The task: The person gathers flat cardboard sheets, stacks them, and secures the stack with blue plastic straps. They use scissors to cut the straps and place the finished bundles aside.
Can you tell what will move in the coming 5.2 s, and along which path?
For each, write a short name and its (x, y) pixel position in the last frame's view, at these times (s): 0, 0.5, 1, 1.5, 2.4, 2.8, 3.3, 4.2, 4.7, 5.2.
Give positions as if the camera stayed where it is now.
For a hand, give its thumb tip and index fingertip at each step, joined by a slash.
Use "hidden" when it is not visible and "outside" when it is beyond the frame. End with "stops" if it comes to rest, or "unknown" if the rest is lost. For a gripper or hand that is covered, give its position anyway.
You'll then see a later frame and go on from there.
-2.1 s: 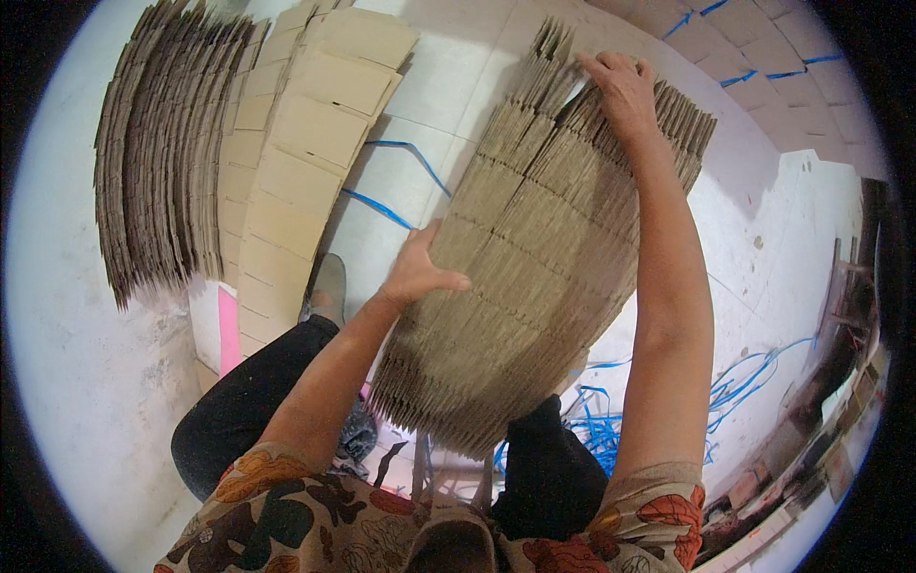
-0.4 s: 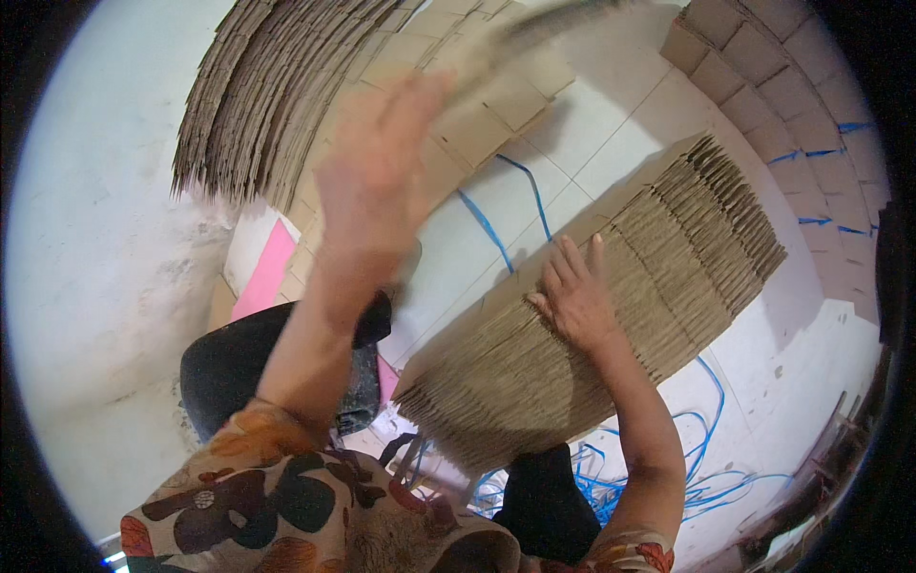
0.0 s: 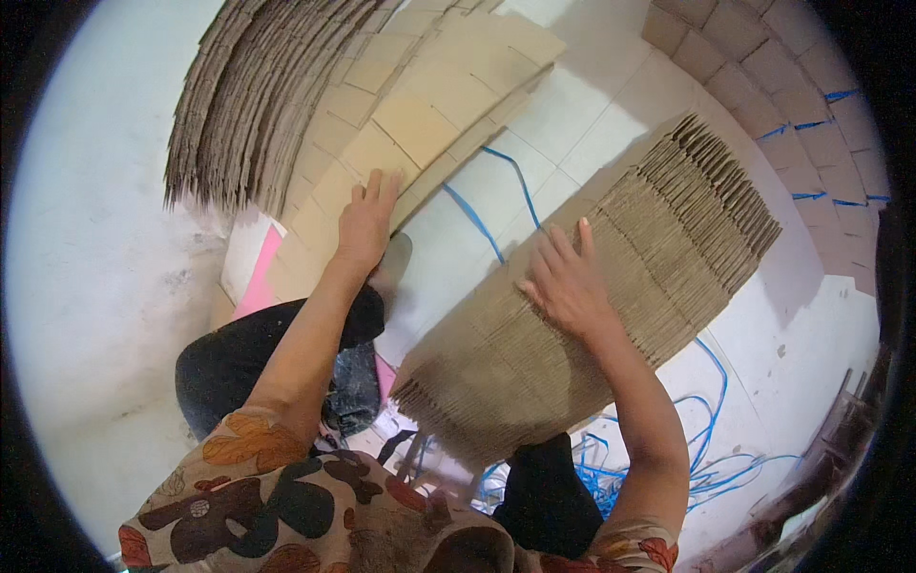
large stack of flat cardboard sheets: (590, 294) (589, 292) (584, 282) (591, 280) (582, 283) (581, 283) (591, 284) (625, 306) (611, 302) (611, 302)
thin bunch of cardboard sheets: (408, 136) (409, 157) (469, 158) stops
blue plastic strap: (517, 169) (517, 169) (517, 169) (508, 196) (568, 212) (560, 193) (580, 214) (639, 318) (613, 285) (616, 289)
left hand: (382, 213)/(400, 167) (408, 180)/(419, 163) (521, 207)/(539, 200) (546, 218)/(548, 215) (555, 209)/(567, 200) (551, 207)/(561, 198) (570, 223)/(575, 224) (646, 369)/(656, 365) (637, 327)/(648, 331) (637, 321)/(646, 326)
right hand: (526, 282)/(542, 249) (524, 282)/(542, 253) (528, 284)/(547, 262) (524, 284)/(544, 257) (526, 285)/(542, 263) (527, 285)/(543, 256) (503, 312)/(515, 279) (607, 364)/(613, 356) (646, 340)/(660, 330) (639, 346)/(634, 351)

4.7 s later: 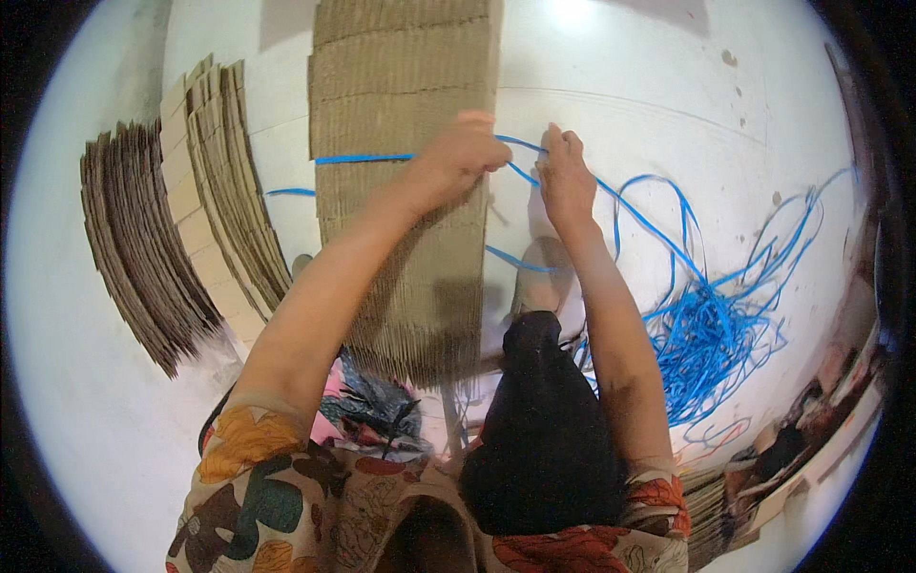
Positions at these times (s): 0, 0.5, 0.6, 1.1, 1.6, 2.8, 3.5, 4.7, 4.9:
blue plastic strap: (408, 158) (410, 158) (403, 160) (400, 158) (396, 160) (455, 153) (467, 156) (477, 157) (449, 158)
left hand: (490, 164)/(504, 157) (485, 159)/(499, 155) (486, 161)/(500, 157) (505, 164)/(510, 159) (490, 147)/(494, 134) (430, 153)/(431, 151) (456, 96)/(443, 130) (574, 120)/(567, 101) (481, 115)/(491, 92)
right hand: (547, 162)/(552, 142) (543, 175)/(543, 183) (535, 173)/(534, 181) (629, 66)/(619, 21) (520, 173)/(533, 128) (515, 168)/(514, 181) (512, 122)/(513, 143) (505, 145)/(505, 138) (511, 154)/(506, 147)

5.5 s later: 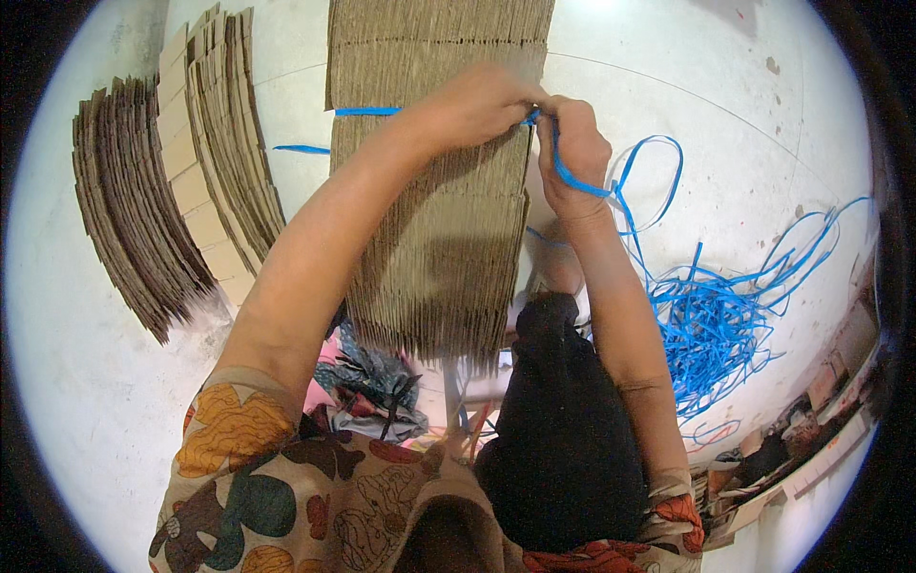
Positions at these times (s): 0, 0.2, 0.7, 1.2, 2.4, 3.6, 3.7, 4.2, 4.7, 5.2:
large stack of flat cardboard sheets: (434, 143) (434, 143) (434, 143) (440, 115) (457, 67) (459, 76) (454, 79) (443, 82) stops
blue plastic strap: (394, 110) (391, 111) (511, 118) outside stops
blue plastic strap: (303, 149) (303, 149) (303, 149) (303, 149) (259, 59) (361, 49) (388, 50) (450, 63) (440, 65) (503, 59)
left hand: (528, 113)/(546, 100) (532, 110)/(535, 103) (491, 108)/(491, 88) (345, 87)/(347, 73) (343, 48)/(349, 45) (525, 74)/(538, 62) (550, 69)/(561, 63) (542, 86)/(554, 88) (523, 92)/(534, 91) (525, 91)/(539, 88)
right hand: (545, 120)/(547, 108) (542, 117)/(551, 111) (549, 147)/(554, 149) (510, 161)/(546, 93) (394, 228)/(387, 197) (543, 176)/(554, 131) (539, 179)/(547, 136) (553, 137)/(570, 127) (582, 118)/(581, 123) (612, 121)/(607, 132)

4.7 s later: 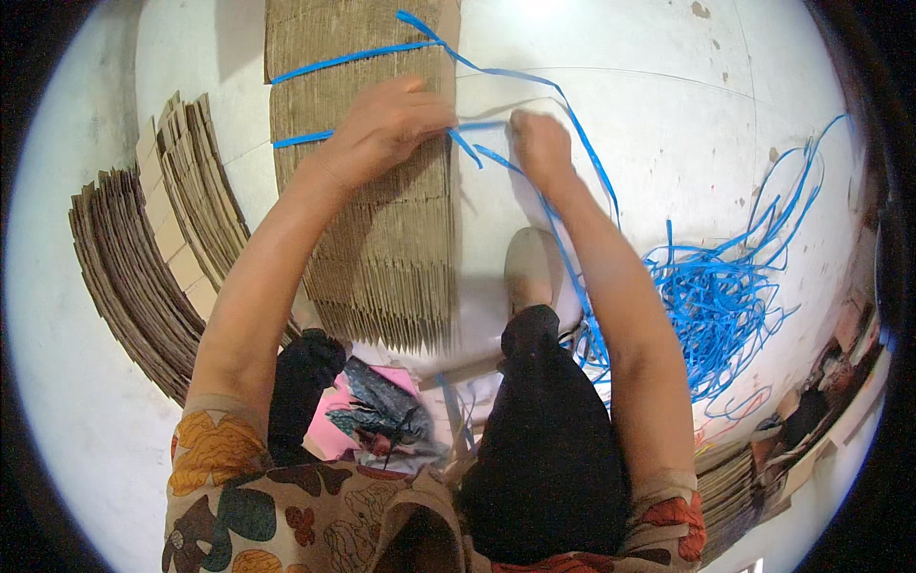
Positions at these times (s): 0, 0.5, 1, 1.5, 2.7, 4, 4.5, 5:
blue plastic strap: (326, 136) (333, 134) (336, 136) (323, 144) (325, 137) (346, 142) (341, 141) (366, 137)
left hand: (435, 126)/(444, 121) (436, 124)/(448, 118) (442, 116)/(459, 101) (427, 95)/(422, 99) (433, 114)/(423, 124) (423, 96)/(402, 132) (412, 90)/(396, 125) (498, 120)/(481, 129)
right hand: (518, 129)/(519, 134) (515, 129)/(515, 141) (590, 14)/outside (437, 150)/(425, 117) (496, 116)/(492, 124) (485, 140)/(491, 147) (487, 86)/(490, 115) (474, 97)/(479, 107)

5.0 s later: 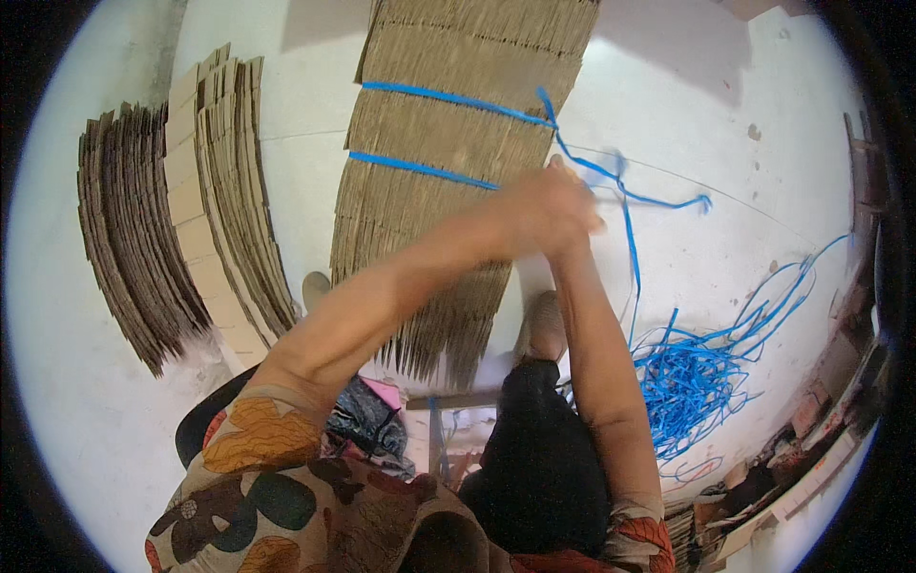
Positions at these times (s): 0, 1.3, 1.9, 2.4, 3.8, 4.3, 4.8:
blue plastic strap: (437, 172) (409, 163) (399, 159) (433, 160) stops
scissors: hidden hidden hidden hidden (650, 360) (642, 356) (717, 317)
left hand: (582, 210)/(560, 209) (521, 183)/(534, 171) (515, 178)/(505, 169) (460, 185)/(468, 143) (611, 379)/(614, 364) (601, 367)/(599, 354) (585, 382)/(595, 360)
right hand: (548, 166)/(548, 174) (532, 186)/(541, 178) (571, 191)/(554, 202) (588, 362)/(597, 340) (657, 356)/(657, 342) (659, 341)/(630, 340) (754, 325)/(732, 301)

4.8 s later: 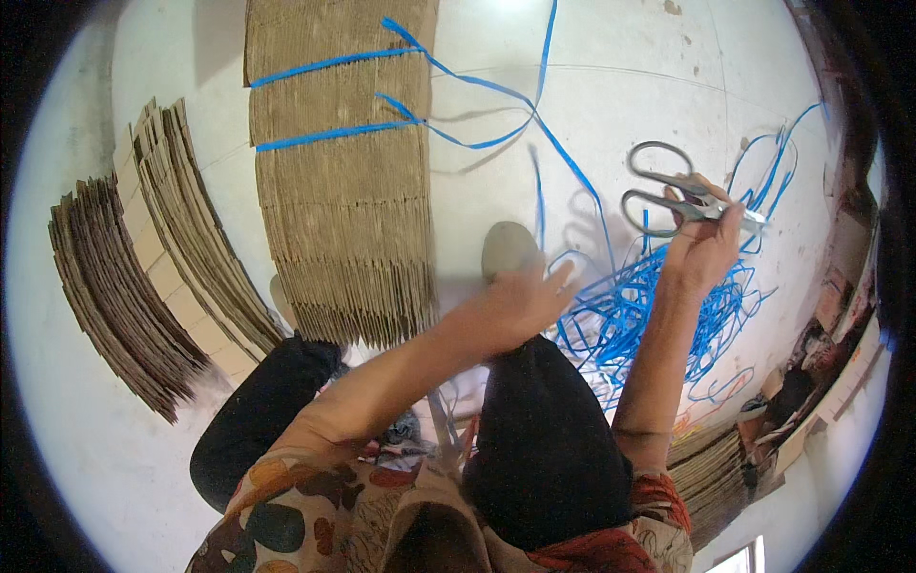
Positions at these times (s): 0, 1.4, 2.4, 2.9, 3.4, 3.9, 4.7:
large stack of flat cardboard sheets: (343, 140) (343, 140) (343, 140) (343, 140) (343, 140) (343, 140) (416, 134)
blue plastic strap: (336, 60) (336, 60) (331, 62) (419, 49) (285, 72) (300, 73) (326, 120)
blue plastic strap: (338, 133) (311, 137) (363, 132) (363, 132) (363, 132) (363, 132) (492, 242)
scissors: (690, 205) (484, 212) (481, 194) (463, 114) (470, 111) (534, 163) (630, 72)
left hand: (558, 312)/(565, 285) (511, 98)/(494, 99) (464, 59)/(466, 46) (488, 39)/(486, 27) (525, 58)/(531, 40) (514, 186)/(506, 123) (339, 195)/(286, 108)
right hand: (737, 204)/(703, 183) (469, 235)/(484, 210) (465, 208)/(473, 197) (440, 124)/(464, 112) (442, 106)/(464, 107) (540, 179)/(557, 151) (587, 150)/(538, 136)

